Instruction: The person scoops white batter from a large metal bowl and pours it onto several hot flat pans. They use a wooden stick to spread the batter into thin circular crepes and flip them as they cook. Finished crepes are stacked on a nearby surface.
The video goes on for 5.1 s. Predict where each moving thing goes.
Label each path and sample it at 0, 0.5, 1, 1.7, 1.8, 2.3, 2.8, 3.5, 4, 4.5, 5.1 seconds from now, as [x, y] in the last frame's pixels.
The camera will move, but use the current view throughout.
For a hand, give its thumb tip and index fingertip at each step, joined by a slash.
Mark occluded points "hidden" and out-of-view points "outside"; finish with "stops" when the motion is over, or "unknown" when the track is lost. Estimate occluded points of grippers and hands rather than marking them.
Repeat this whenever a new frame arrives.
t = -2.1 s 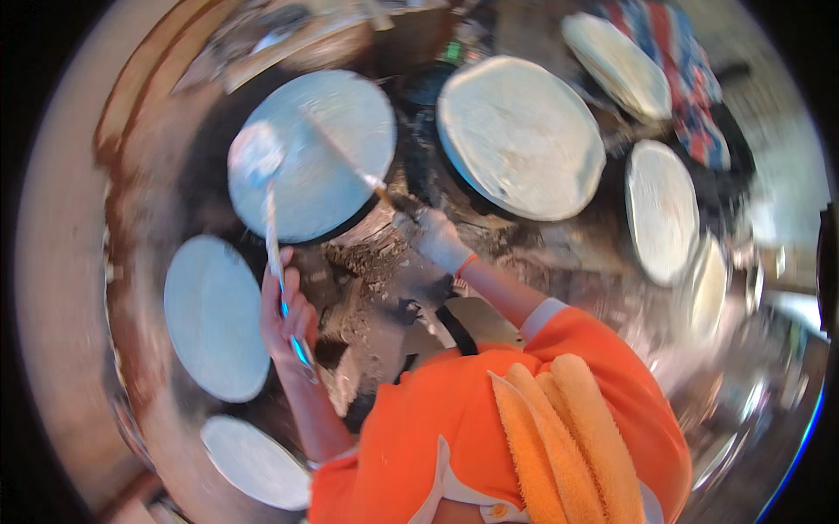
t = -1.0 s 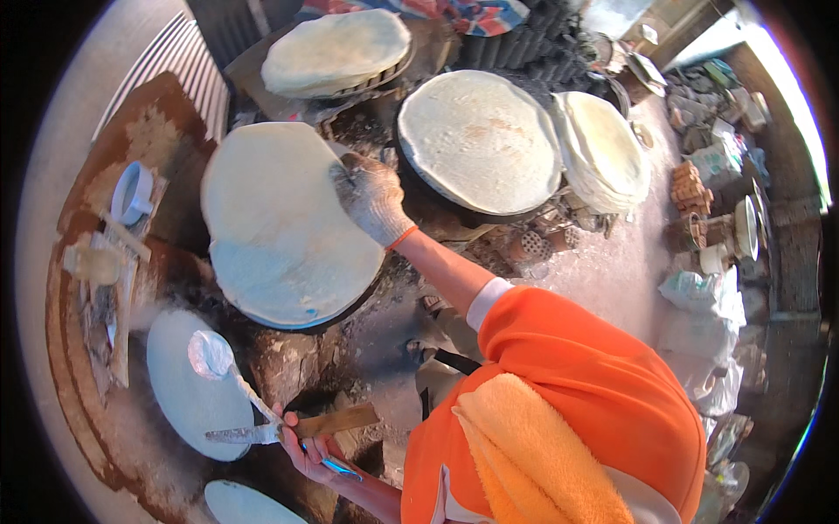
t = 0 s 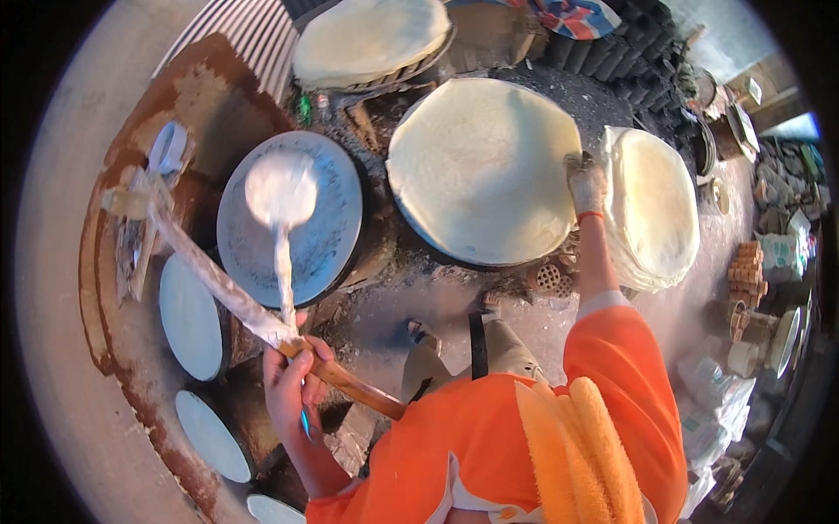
metal ladle with blue handle: [283, 269] [203, 275] [223, 329] [330, 510] outside outside outside outside outside outside [262, 304]
long wooden-handled spreading stick: [262, 321] [215, 331] [241, 356] [336, 516] outside outside outside outside outside [400, 507] [345, 266]
large round thin crepe: [482, 170] [416, 109] [321, 52] hidden hidden hidden hidden hidden hidden [323, 50] [323, 50]
left hand: [304, 351]/[297, 317] [226, 341]/[231, 307] [251, 357]/[253, 342] [343, 506]/[340, 501] outside outside outside/[495, 523] outside outside outside [266, 328]/[278, 323]
right hand: [570, 155]/[582, 154] outside [264, 86]/[249, 72] [363, 492]/[355, 479] [388, 518]/[376, 512] outside outside outside outside [410, 494]/[400, 485] [380, 327]/[378, 305]

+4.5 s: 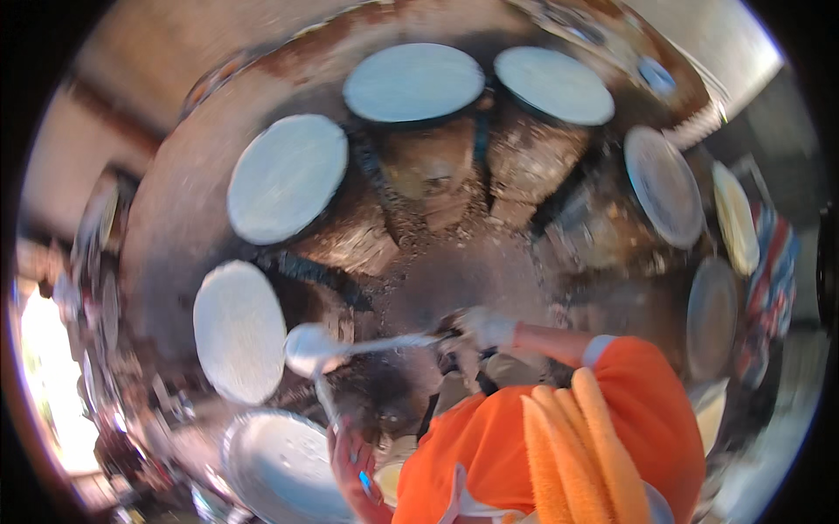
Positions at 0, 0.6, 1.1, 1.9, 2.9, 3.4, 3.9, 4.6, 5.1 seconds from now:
metal ladle with blue handle: [325, 397] [669, 196] [668, 194] [643, 136] [621, 141] [650, 139] [614, 138] [619, 144] [603, 102]
long wooden-handled spreading stick: [400, 342] [663, 247] [664, 228] [672, 215] [659, 195] [663, 190] [653, 178] [649, 212] [605, 165]
left hand: [340, 434]/[345, 424] [658, 198]/[658, 206] [635, 186]/[654, 190] [621, 142]/[634, 136] [601, 158]/[608, 149] [639, 151]/[640, 144] [589, 150]/[604, 139] [597, 160]/[603, 147] [584, 124]/[591, 111]
right hand: [446, 350]/[440, 334] [637, 279]/[642, 274] [647, 246]/[655, 249] [653, 217]/[660, 225] [654, 222]/[661, 218] [658, 218]/[665, 212] [650, 212]/[656, 204] [651, 249]/[641, 245] [587, 181]/[575, 186]

